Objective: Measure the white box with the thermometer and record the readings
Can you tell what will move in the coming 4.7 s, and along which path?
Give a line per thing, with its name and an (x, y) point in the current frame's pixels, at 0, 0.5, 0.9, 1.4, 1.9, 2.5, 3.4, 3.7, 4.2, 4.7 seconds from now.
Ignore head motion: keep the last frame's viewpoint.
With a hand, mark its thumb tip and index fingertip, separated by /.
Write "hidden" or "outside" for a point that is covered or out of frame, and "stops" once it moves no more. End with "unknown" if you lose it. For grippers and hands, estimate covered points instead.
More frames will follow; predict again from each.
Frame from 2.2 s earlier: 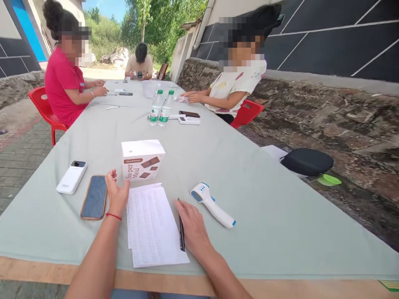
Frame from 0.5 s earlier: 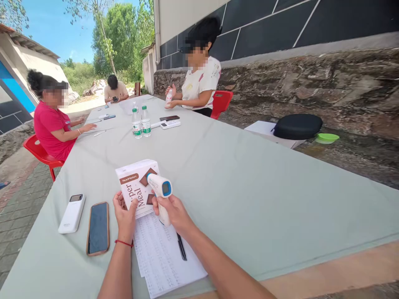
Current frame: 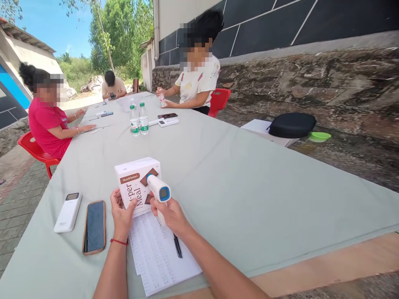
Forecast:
white Super Meal box: (138, 184) (135, 185) (128, 182) (130, 178) (134, 180) stops
white and blue infrared thermometer: (160, 197) (157, 199) (166, 211) (196, 193) (211, 205) stops
black pen: (177, 245) (177, 245) (177, 245) (177, 245) (163, 239) (171, 259) (177, 254) (180, 254) (187, 251) (190, 250)
left hand: (135, 198)/(121, 189) (134, 200)/(120, 188) (126, 196)/(113, 189) (126, 195)/(115, 189) (158, 219)/(153, 210) (170, 250)/(166, 225) stops
right hand: (153, 200)/(151, 207) (151, 205)/(151, 209) (156, 217)/(157, 221) (199, 202)/(198, 190) (175, 220)/(175, 216) (190, 235)/(181, 230) (179, 247)/(178, 250) stops

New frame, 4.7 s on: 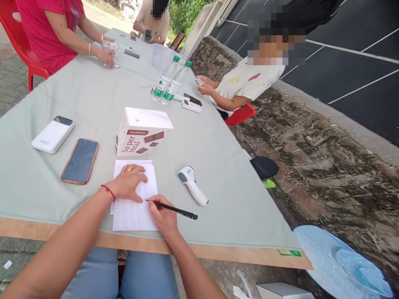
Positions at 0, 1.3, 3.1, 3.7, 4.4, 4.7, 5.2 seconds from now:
white Super Meal box: (142, 132) (142, 132) (138, 129) (148, 143) (150, 143) (148, 142) (136, 129)
white and blue infrared thermometer: (191, 184) (191, 184) (185, 167) (172, 168) (171, 169) (171, 168) (176, 168)
black pen: (173, 208) (174, 209) (169, 186) stops
left hand: (141, 202)/(146, 185) (139, 202)/(145, 184) (129, 148)/(116, 131) (134, 151)/(126, 139) (137, 154)/(129, 140) (136, 153)/(129, 143) (126, 145)/(118, 135)
right hand: (151, 202)/(148, 204) (152, 203)/(150, 203) (179, 173)/(182, 167) (167, 168)/(158, 176) (164, 169)/(155, 167) (165, 172)/(156, 172) (171, 171)/(163, 173)

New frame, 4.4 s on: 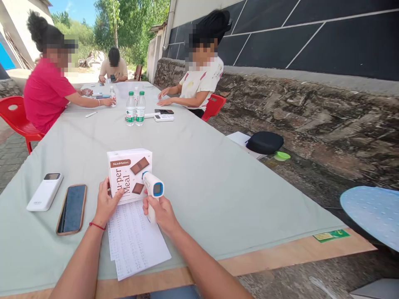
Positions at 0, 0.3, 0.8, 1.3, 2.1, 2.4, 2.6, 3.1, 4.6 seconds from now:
white Super Meal box: (130, 175) (128, 175) (114, 168) stops
white and blue infrared thermometer: (153, 194) (151, 194) (155, 192) (176, 186) (166, 191) (157, 209) (154, 221) (181, 193) (179, 209)
black pen: (163, 209) (163, 209) (163, 209) (163, 209) (163, 209) (163, 209) (163, 209) (163, 209) (170, 230)
left hand: (122, 189)/(114, 177) (121, 187)/(115, 179) (111, 183)/(103, 175) (107, 183)/(96, 172) (102, 184)/(98, 181) (102, 183)/(98, 181) (102, 183)/(98, 180) (115, 189)/(110, 190) (146, 239)/(143, 209)
right hand: (148, 195)/(142, 195) (148, 199)/(143, 200) (152, 197)/(149, 200) (174, 193)/(177, 186) (163, 195)/(162, 194) (155, 216)/(156, 219) (152, 233)/(150, 230) (178, 202)/(185, 193) (159, 228)/(155, 222)

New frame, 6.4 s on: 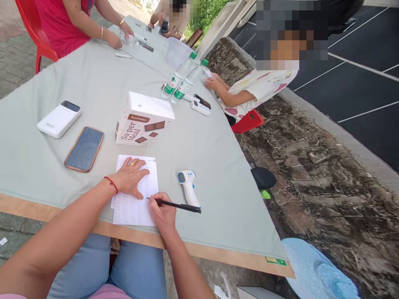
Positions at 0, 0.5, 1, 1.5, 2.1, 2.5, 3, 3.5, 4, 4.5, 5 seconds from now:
white Super Meal box: (143, 120) (143, 120) (143, 120) (143, 120) (143, 120) (143, 120) (143, 120) (139, 118) (150, 134) stops
white and blue infrared thermometer: (188, 189) (188, 189) (188, 189) (188, 189) (188, 189) (188, 189) (188, 189) (188, 189) (188, 175) (169, 172) (158, 168)
black pen: (175, 204) (174, 205) (174, 205) (175, 204) (177, 204) (176, 204) (162, 195) (170, 190) stops
right hand: (152, 199)/(151, 202) (151, 199)/(151, 202) (152, 200)/(152, 202) (152, 199)/(153, 202) (154, 199)/(154, 202) (153, 199)/(154, 203) (165, 186)/(157, 176) (145, 145)/(146, 129) (176, 175)/(188, 168) (165, 171)/(154, 179) (153, 164)/(143, 170)

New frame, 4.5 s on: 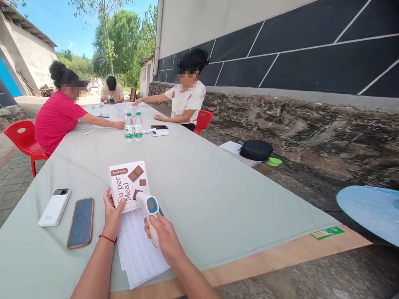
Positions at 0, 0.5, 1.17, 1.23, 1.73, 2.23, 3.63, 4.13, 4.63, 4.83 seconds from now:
white Super Meal box: (130, 186) (131, 187) (131, 186) (132, 186) (123, 181) (119, 178) (125, 178) stops
white and blue infrared thermometer: (150, 213) (143, 214) (150, 213) (153, 212) (172, 209) (191, 207) (195, 217) stops
black pen: (161, 213) (161, 213) (161, 213) (161, 213) (161, 213) (161, 213) (185, 251) (182, 251) stops
left hand: (123, 197)/(110, 188) (123, 196)/(113, 186) (127, 199)/(115, 186) (128, 200)/(116, 186) (121, 197)/(105, 185) (113, 197)/(103, 191) (154, 255)/(155, 228) stops
right hand: (150, 213)/(149, 224) (140, 211)/(139, 219) (145, 215)/(145, 223) (147, 217)/(147, 224) (166, 216)/(164, 200) (191, 216)/(195, 210) (166, 245)/(168, 249) (165, 252)/(164, 253) stops

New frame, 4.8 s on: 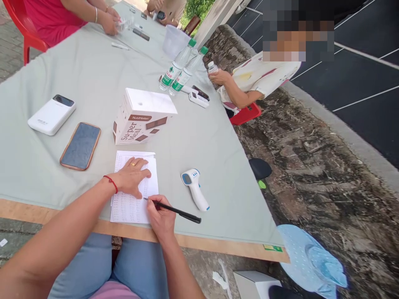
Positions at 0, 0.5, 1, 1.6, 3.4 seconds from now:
white Super Meal box: (143, 117) (143, 117) (143, 117) (143, 117) (134, 118)
black pen: (173, 209) (173, 210) (173, 210) (173, 211) (168, 169)
left hand: (137, 197)/(148, 179) (137, 197)/(148, 179) (137, 197)/(148, 179) (138, 197)/(148, 179) (130, 141)/(112, 117)
right hand: (150, 201)/(148, 202) (150, 201)/(148, 202) (151, 201)/(149, 202) (151, 201)/(150, 203) (144, 141)/(150, 124)

